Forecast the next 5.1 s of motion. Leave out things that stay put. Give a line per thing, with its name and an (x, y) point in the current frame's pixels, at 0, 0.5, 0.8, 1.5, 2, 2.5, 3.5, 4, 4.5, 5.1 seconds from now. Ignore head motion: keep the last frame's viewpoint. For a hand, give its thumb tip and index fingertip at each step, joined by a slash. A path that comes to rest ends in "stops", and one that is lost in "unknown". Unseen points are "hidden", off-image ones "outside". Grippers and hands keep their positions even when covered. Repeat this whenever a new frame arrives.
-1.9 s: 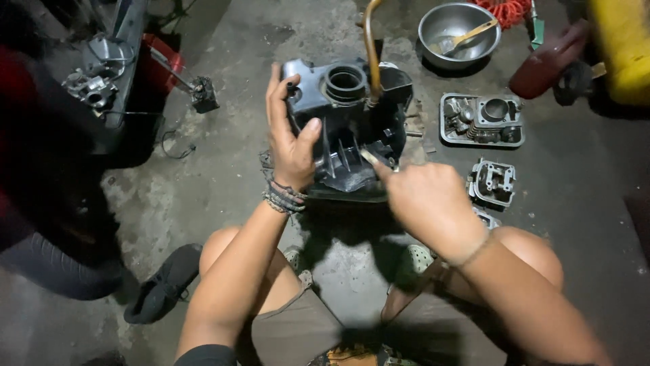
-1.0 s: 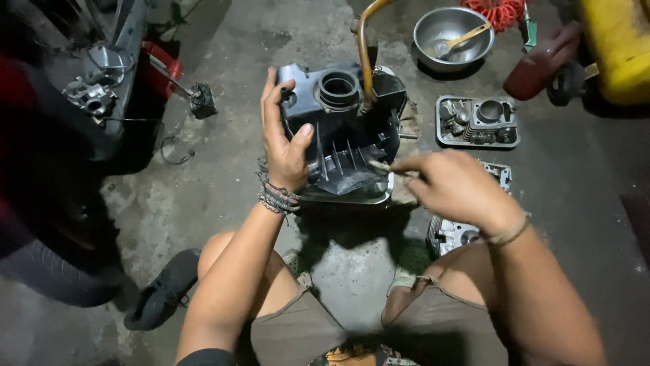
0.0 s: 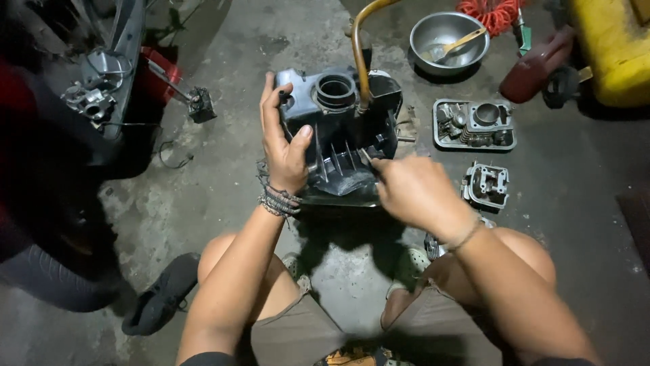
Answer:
black plastic airbox with hose: (339, 128) (342, 129) (339, 128) (337, 127) (338, 129) (329, 121) (334, 122) stops
toothbrush: (370, 163) (389, 158) (395, 169) (398, 167) (389, 158) (373, 147) (381, 121) (375, 127) (371, 130) (370, 137)
left hand: (309, 128)/(290, 86) (309, 128)/(292, 86) (310, 126)/(290, 85) (310, 126)/(289, 86) (301, 130)/(289, 82) (281, 118)/(272, 77) (292, 119)/(279, 80) (295, 120)/(282, 82) (295, 119)/(281, 82) (301, 118)/(284, 84)
right hand: (378, 189)/(375, 176) (403, 178)/(397, 168) (408, 184)/(407, 179) (412, 187)/(413, 181) (407, 185)/(404, 176) (380, 171)/(384, 158) (390, 145)/(384, 129) (383, 151)/(378, 134) (384, 160)/(374, 141) (384, 167)/(373, 148)

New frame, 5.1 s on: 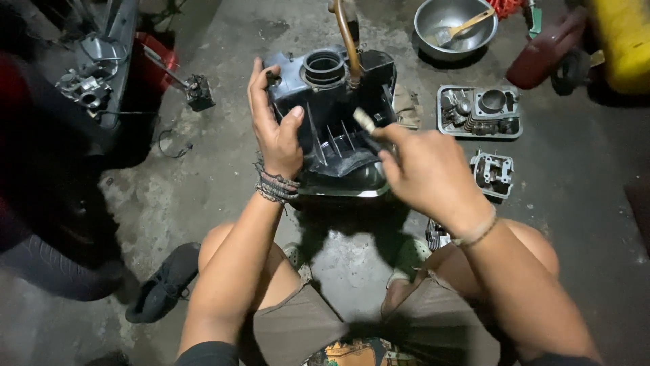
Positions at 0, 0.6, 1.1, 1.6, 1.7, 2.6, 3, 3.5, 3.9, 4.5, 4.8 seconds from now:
black plastic airbox with hose: (333, 110) (331, 109) (330, 117) (335, 120) (333, 121) (328, 121) (327, 123) (323, 115) (322, 120) (326, 119) (325, 113)
toothbrush: (370, 126) (374, 128) (385, 172) (369, 170) (366, 166) (369, 178) (367, 174) (375, 174) (375, 172) (361, 155) (356, 147)
left hand: (296, 107)/(278, 70) (288, 109)/(275, 67) (282, 117)/(278, 71) (287, 119)/(280, 71) (285, 120)/(277, 73) (278, 126)/(262, 71) (280, 130)/(270, 87) (273, 121)/(263, 83) (275, 122)/(265, 90) (280, 120)/(269, 88) (279, 116)/(269, 85)
right hand: (383, 158)/(372, 138) (379, 149)/(377, 139) (395, 186)/(388, 178) (376, 194)/(369, 176) (374, 192)/(372, 174) (378, 203)/(376, 188) (375, 203)/(379, 192) (381, 201)/(380, 184) (382, 197)/(378, 183) (372, 183)/(367, 165) (370, 170)/(362, 153)

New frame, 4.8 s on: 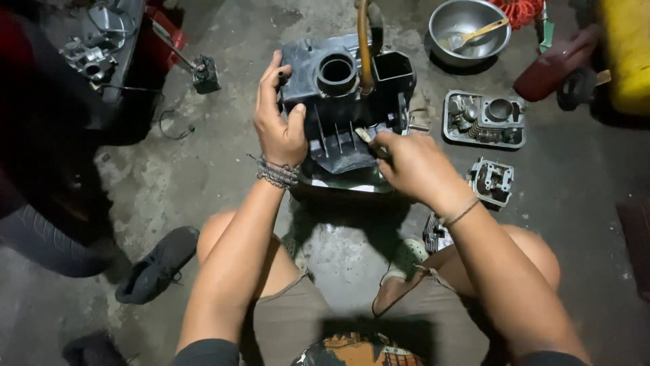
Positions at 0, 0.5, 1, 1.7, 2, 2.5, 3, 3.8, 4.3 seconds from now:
black plastic airbox with hose: (345, 104) (347, 89) (352, 88) (348, 93) (345, 91) (347, 94) stops
toothbrush: (370, 141) (375, 124) (392, 131) (397, 140) (397, 124) (398, 123) (389, 138) (393, 147) (390, 148)
left hand: (299, 102)/(291, 69) (303, 85)/(294, 52) (309, 83)/(298, 50) (299, 90)/(292, 54) (298, 90)/(291, 55) (298, 91)/(290, 58) (300, 92)/(295, 57) (292, 87)/(289, 59) (297, 88)/(295, 62)
right hand: (382, 165)/(375, 147) (393, 140)/(380, 128) (414, 137)/(399, 132) (421, 146)/(404, 140) (417, 144)/(399, 132) (409, 145)/(400, 129) (394, 168)/(387, 142) (404, 172)/(396, 154) (406, 183)/(391, 148)

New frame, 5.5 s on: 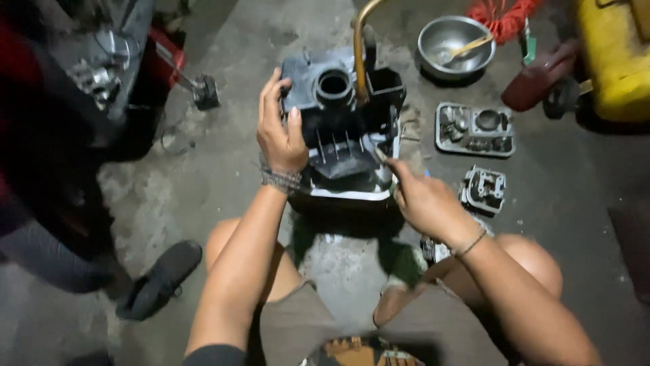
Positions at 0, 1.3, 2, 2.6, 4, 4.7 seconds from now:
toothbrush: (385, 160) (365, 153) (365, 152) (384, 161) (383, 156) (374, 159)
left hand: (291, 108)/(289, 81) (298, 110)/(296, 83) (295, 108)/(291, 83) (286, 105)/(286, 79) (300, 98)/(284, 75) (300, 97)/(284, 74)
right hand: (400, 193)/(388, 166) (376, 181)/(364, 157) (379, 181)/(367, 153) (400, 182)/(382, 158) (392, 167)/(382, 159) (386, 165)/(376, 160)

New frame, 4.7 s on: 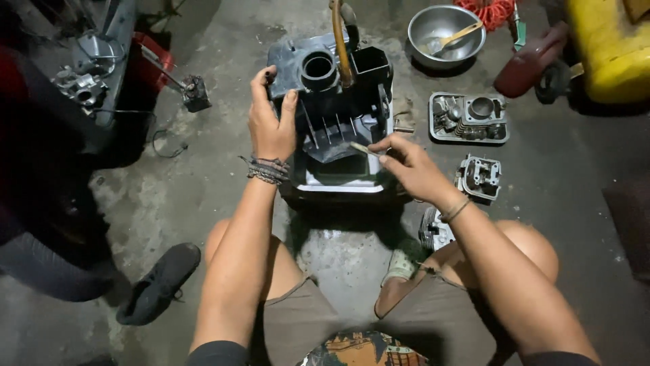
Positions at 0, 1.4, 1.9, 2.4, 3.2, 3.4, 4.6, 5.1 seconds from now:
black plastic airbox with hose: (329, 97) (331, 97) (331, 91) (330, 86) (331, 87) (330, 88) (332, 79) (334, 72)
toothbrush: (369, 151) (368, 155) (379, 132) (363, 117) (376, 106) (380, 123) (388, 105) (377, 85)
left hand: (290, 91)/(273, 69) (293, 92)/(274, 70) (294, 86)/(273, 66) (294, 77)/(276, 64) (292, 80)/(275, 65) (292, 81)/(274, 66) (284, 66)/(274, 54) (309, 70)/(280, 33)
right hand: (382, 157)/(371, 153) (381, 162)/(369, 152) (389, 155)/(373, 135) (390, 122)/(386, 123) (400, 124)/(378, 107) (404, 130)/(379, 123) (417, 125)/(388, 102) (395, 102)/(378, 85)

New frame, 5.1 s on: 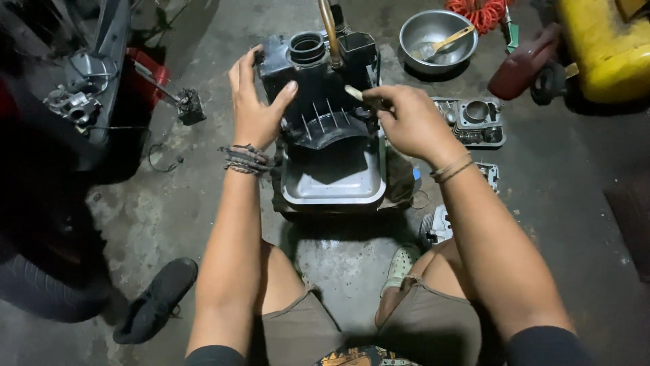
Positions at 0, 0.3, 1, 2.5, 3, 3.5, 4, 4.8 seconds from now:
black plastic airbox with hose: (319, 85) (317, 88) (315, 96) (312, 99) (308, 108) (311, 106) (315, 104) (316, 107)
toothbrush: (363, 98) (359, 107) (317, 95) (303, 104) (301, 121) (299, 138) (359, 88) (362, 144)
left hand: (293, 85)/(263, 49) (284, 86)/(258, 56) (272, 88)/(258, 62) (274, 96)/(257, 70) (274, 100)/(254, 71) (274, 101)/(257, 73) (274, 104)/(256, 76) (279, 107)/(248, 74)
right hand: (382, 114)/(364, 97) (388, 124)/(361, 108) (350, 100)/(332, 93) (327, 82)/(329, 96) (296, 75)/(296, 72) (297, 97)/(304, 106) (372, 88)/(400, 85) (387, 158)/(373, 146)

